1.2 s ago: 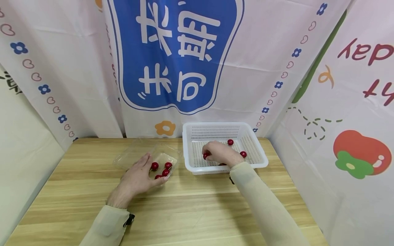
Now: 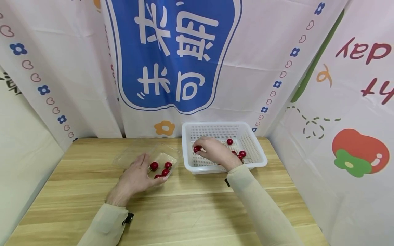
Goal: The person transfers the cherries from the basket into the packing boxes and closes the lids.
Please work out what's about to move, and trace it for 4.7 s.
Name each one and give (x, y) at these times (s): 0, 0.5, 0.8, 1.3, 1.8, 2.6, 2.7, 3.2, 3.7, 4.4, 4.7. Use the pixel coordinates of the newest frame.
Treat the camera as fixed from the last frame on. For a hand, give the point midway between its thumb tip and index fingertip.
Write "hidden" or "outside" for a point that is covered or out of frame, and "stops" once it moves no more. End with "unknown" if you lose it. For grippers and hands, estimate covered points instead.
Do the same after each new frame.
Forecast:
red cherry: (197, 148) (188, 147) (182, 150) (173, 154) (166, 161) (160, 168) stops
right hand: (190, 151) (180, 149) (175, 151) (166, 154) (160, 162) (158, 160) (161, 158) (176, 150) (193, 149) (211, 154) (217, 157)

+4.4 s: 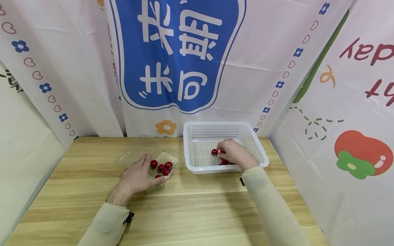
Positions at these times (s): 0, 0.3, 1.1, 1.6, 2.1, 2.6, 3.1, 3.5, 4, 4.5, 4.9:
red cherry: hidden hidden (230, 157) (229, 153) (224, 147) (216, 145) (207, 142) (201, 141) (193, 142) (184, 144) (178, 149)
right hand: (213, 154) (218, 157) (225, 161) (223, 157) (217, 151) (209, 148) (200, 144) (194, 143) (186, 143) (177, 145) (171, 150)

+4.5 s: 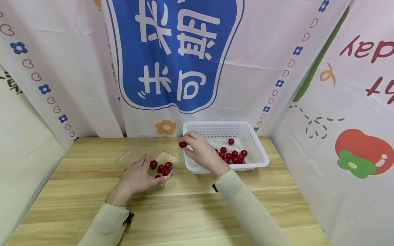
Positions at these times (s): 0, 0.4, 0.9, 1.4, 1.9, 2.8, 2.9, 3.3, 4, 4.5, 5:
red cherry: (183, 144) (178, 149) (173, 155) (172, 159) (162, 157) stops
red cherry: (216, 150) (216, 150) (216, 150) (216, 150) (216, 150) hidden hidden hidden (213, 153) (211, 154) (206, 150)
right hand: (176, 146) (171, 150) (168, 154) (168, 158) (173, 151) (199, 144) (200, 144) (204, 147) (207, 153) (205, 155) (199, 151)

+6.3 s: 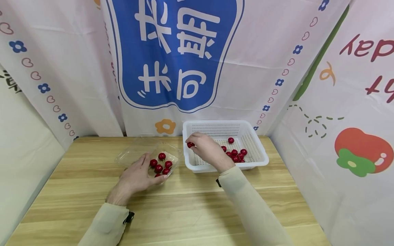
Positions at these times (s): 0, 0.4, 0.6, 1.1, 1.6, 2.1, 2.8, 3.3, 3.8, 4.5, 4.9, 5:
red cherry: (190, 144) (182, 146) (177, 147) (167, 148) (162, 154) (159, 161) stops
red cherry: hidden (222, 154) (222, 154) (222, 154) (222, 154) (222, 154) (222, 154) (222, 154) (222, 154) (220, 153) (216, 148) (214, 148)
right hand: (182, 145) (174, 146) (170, 147) (160, 148) (159, 155) (163, 151) (188, 143) (204, 143) (212, 148) (212, 155) (209, 151) (207, 150)

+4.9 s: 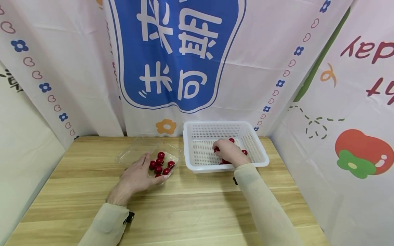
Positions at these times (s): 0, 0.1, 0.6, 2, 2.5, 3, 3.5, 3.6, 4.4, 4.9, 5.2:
red cherry: (217, 149) (215, 149) (208, 147) (181, 151) (172, 154) (168, 159) (174, 162) stops
right hand: (209, 151) (207, 151) (200, 148) (172, 150) (164, 154) (160, 159) (161, 156) (163, 154) (192, 145) (206, 145) (212, 146)

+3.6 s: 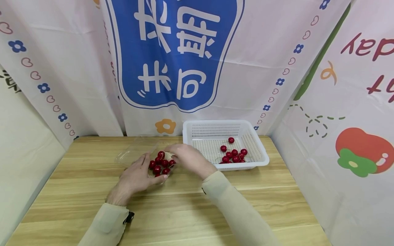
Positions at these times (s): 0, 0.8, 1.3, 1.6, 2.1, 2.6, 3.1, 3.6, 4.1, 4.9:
red cherry: (223, 148) (223, 148) (223, 148) (223, 148) (223, 148) (220, 150) (218, 153) (215, 149) (208, 147) (196, 144)
right hand: (163, 153) (192, 144) (206, 144) (211, 145) (214, 148) (212, 151) (212, 155) (207, 149) (201, 147) (188, 145)

